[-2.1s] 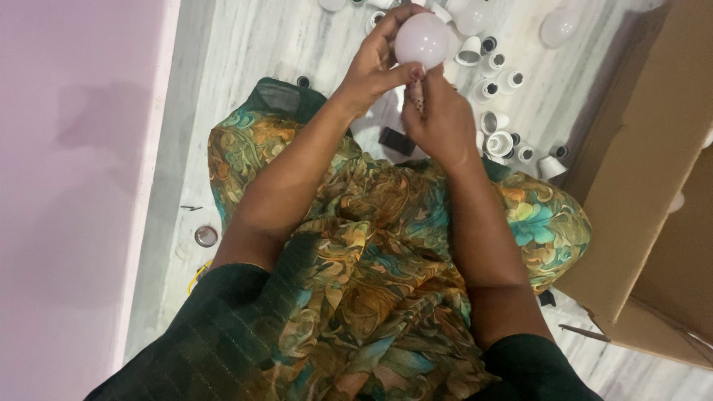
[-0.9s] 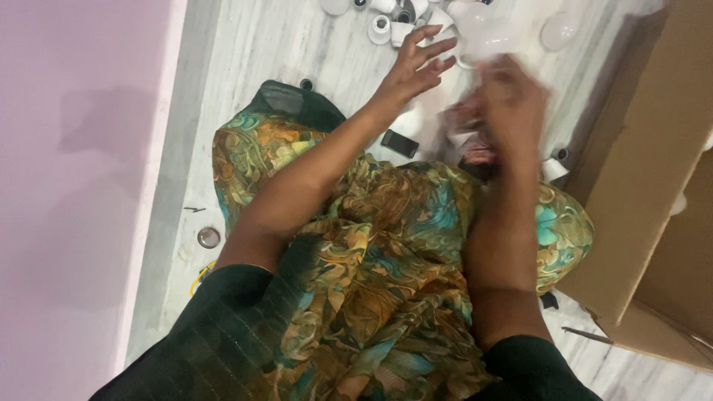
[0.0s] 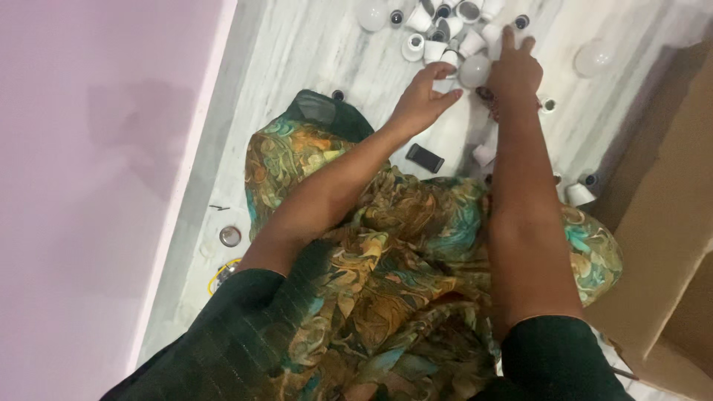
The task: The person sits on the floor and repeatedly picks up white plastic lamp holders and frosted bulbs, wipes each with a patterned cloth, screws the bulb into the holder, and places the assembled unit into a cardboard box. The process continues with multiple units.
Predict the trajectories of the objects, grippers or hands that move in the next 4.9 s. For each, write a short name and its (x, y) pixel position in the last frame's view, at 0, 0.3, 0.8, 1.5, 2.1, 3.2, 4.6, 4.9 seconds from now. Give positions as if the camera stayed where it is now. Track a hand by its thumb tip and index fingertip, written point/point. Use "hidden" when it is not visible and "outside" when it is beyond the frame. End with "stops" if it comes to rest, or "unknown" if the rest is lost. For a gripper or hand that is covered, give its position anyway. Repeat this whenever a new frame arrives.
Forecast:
red patterned cloth: (488, 100) (492, 112) (492, 159) (496, 154) (517, 108) (496, 116) (486, 155) (492, 149)
frosted bulb with white holder: (497, 38) (499, 59) (483, 98) (505, 74) (481, 73) (499, 96) (488, 78) (484, 66)
left hand: (463, 91)/(455, 67) (423, 262)/(479, 273) outside (482, 108)/(470, 75) (470, 96)/(459, 70) (479, 123)/(482, 85) (485, 121)/(481, 59) (474, 110)/(478, 60)
right hand: (494, 68)/(506, 30) (488, 82)/(514, 53) (479, 114)/(511, 83) (485, 118)/(510, 84) (555, 89)/(553, 69) (533, 102)/(523, 73) (526, 92)/(483, 97) (516, 89)/(478, 108)

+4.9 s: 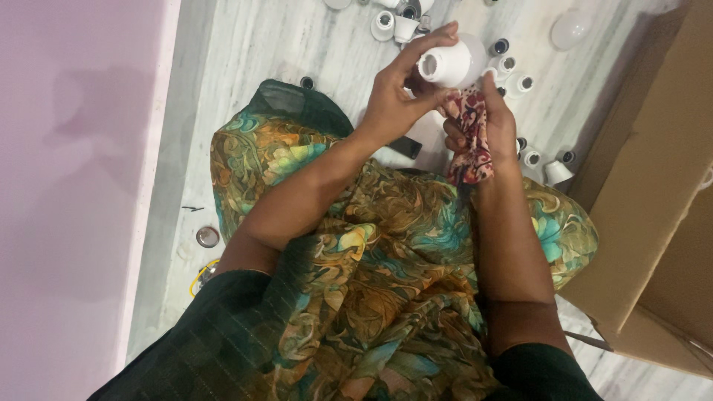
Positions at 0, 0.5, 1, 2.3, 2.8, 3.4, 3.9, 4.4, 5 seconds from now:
red patterned cloth: (470, 136) (515, 97) (459, 71) (473, 107) (494, 120) (674, 246) (556, 160) (517, 155) (513, 146)
frosted bulb with white holder: (452, 62) (443, 67) (441, 75) (444, 63) (466, 97) (701, 202) hidden hidden hidden
white plastic lamp holder: hidden hidden hidden hidden hidden (507, 149) (501, 140) (495, 130) (472, 101)
left hand: (450, 97)/(451, 43) (447, 89)/(447, 42) (452, 102)/(455, 90) (445, 89)/(448, 51) (451, 92)/(456, 72) (445, 146)/(449, 123) (446, 145)/(451, 123) (452, 131)/(462, 107) (454, 116)/(452, 86)
right hand: (493, 71)/(455, 93) (541, 69)/(510, 67) (470, 92)/(475, 71) (506, 81)/(489, 88) (455, 130)/(483, 68) (625, 163)/(650, 141) (492, 153)/(518, 139) (502, 142)/(511, 136) (479, 119)/(493, 106)

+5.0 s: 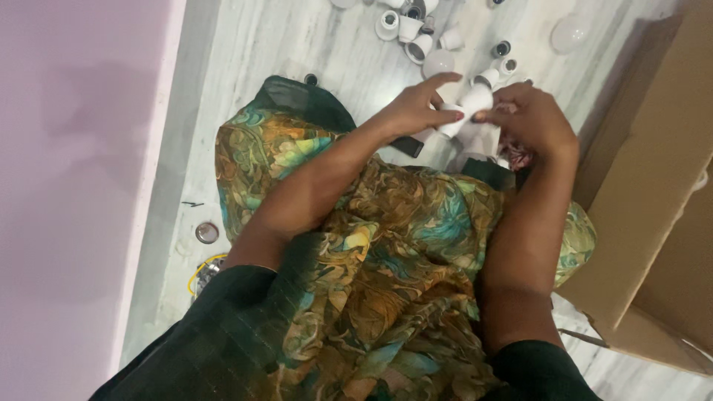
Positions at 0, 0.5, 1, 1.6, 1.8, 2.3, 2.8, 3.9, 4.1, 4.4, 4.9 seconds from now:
red patterned cloth: (515, 147) (518, 90) (469, 74) (477, 139) (476, 137) (481, 140) (459, 139) (450, 131) (468, 103) (454, 131) (471, 128)
white plastic lamp holder: (476, 100) (442, 91) (457, 82) (479, 67) (455, 51) (460, 78) (449, 85) (458, 77) (451, 74) (459, 81) (448, 70)
left hand: (457, 116)/(455, 87) (437, 89)/(433, 82) (432, 82)/(441, 71) (453, 81)/(462, 73) (448, 73)/(443, 66) (459, 96)/(467, 59) (451, 74)/(448, 81) (454, 93)/(460, 52) (449, 78)/(450, 51) (451, 95)/(454, 58) (446, 87)/(447, 48)
right hand: (482, 119)/(496, 107) (505, 94)/(528, 69) (436, 98)/(450, 44) (470, 79)/(454, 89) (477, 75)/(457, 78) (471, 92)/(473, 75) (456, 98)/(462, 66) (458, 88)/(465, 60) (462, 95)/(473, 62) (459, 90)/(464, 64) (461, 83)/(459, 82)

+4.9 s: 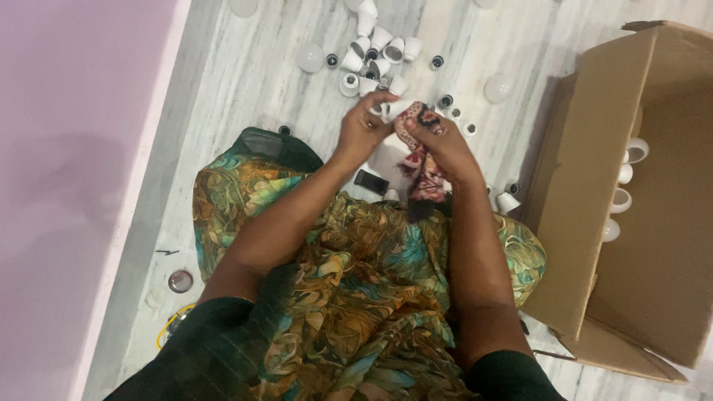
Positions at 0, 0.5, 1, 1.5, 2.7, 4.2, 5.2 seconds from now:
red patterned cloth: (422, 158) (601, 208) (467, 141) (467, 161) (452, 136) (417, 133) (418, 160)
white plastic lamp holder: (396, 110) (697, 174) hidden hidden hidden hidden hidden
white plastic lamp holder: (432, 111) (432, 111) (432, 111) (428, 113) (397, 138) (409, 119) (395, 127)
left hand: (398, 126)/(396, 96) (405, 128)/(402, 95) (404, 126)/(405, 102) (405, 126)/(406, 109) (401, 137)/(397, 130) (399, 144)/(407, 119) (401, 122)/(403, 117)
right hand: (409, 122)/(408, 122) (660, 170)/(683, 166) (475, 124)/(482, 103) (429, 135)/(431, 121) (454, 127)/(457, 118) (443, 110)/(429, 111) (411, 135)/(428, 114)

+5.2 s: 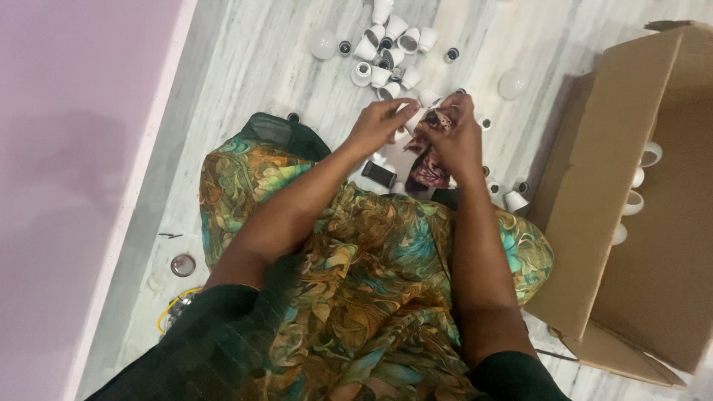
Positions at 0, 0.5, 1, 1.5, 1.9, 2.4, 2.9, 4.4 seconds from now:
red patterned cloth: (430, 154) (418, 163) (418, 162) (414, 158) (582, 189) (447, 143) hidden (416, 157)
white plastic lamp holder: (411, 117) (423, 117) (419, 118) (405, 104) (685, 130) hidden hidden hidden
left hand: (416, 113)/(417, 108) (418, 122)/(426, 105) (417, 121)/(422, 102) (408, 105)/(404, 88) (415, 123)/(405, 90) (414, 122)/(402, 91) (417, 124)/(407, 94) (416, 118)/(418, 130)
right hand: (425, 127)/(443, 106) (424, 124)/(428, 109) (421, 122)/(423, 109) (409, 123)/(412, 108) (653, 144)/(666, 144) (441, 121)/(448, 98) (407, 137)/(403, 107) (427, 115)/(424, 102)

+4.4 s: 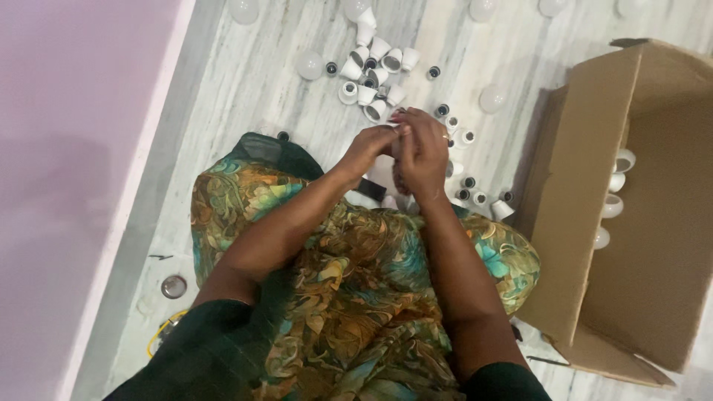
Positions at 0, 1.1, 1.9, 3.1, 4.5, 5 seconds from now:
red patterned cloth: (401, 167) (425, 169) (415, 172) (402, 188) (389, 173) (391, 171)
frosted bulb dome: hidden (401, 121) (390, 133) (392, 144) (383, 123) (382, 125)
left hand: (400, 131)/(403, 142) (407, 141)/(400, 133) (394, 117)/(394, 116) (406, 138)/(398, 125) (393, 122)/(389, 110) (391, 118)/(391, 110)
right hand: (409, 127)/(406, 115) (440, 117)/(427, 127) (411, 141)/(408, 129) (396, 153)/(401, 142) (370, 164)/(398, 127) (376, 168)/(400, 130)

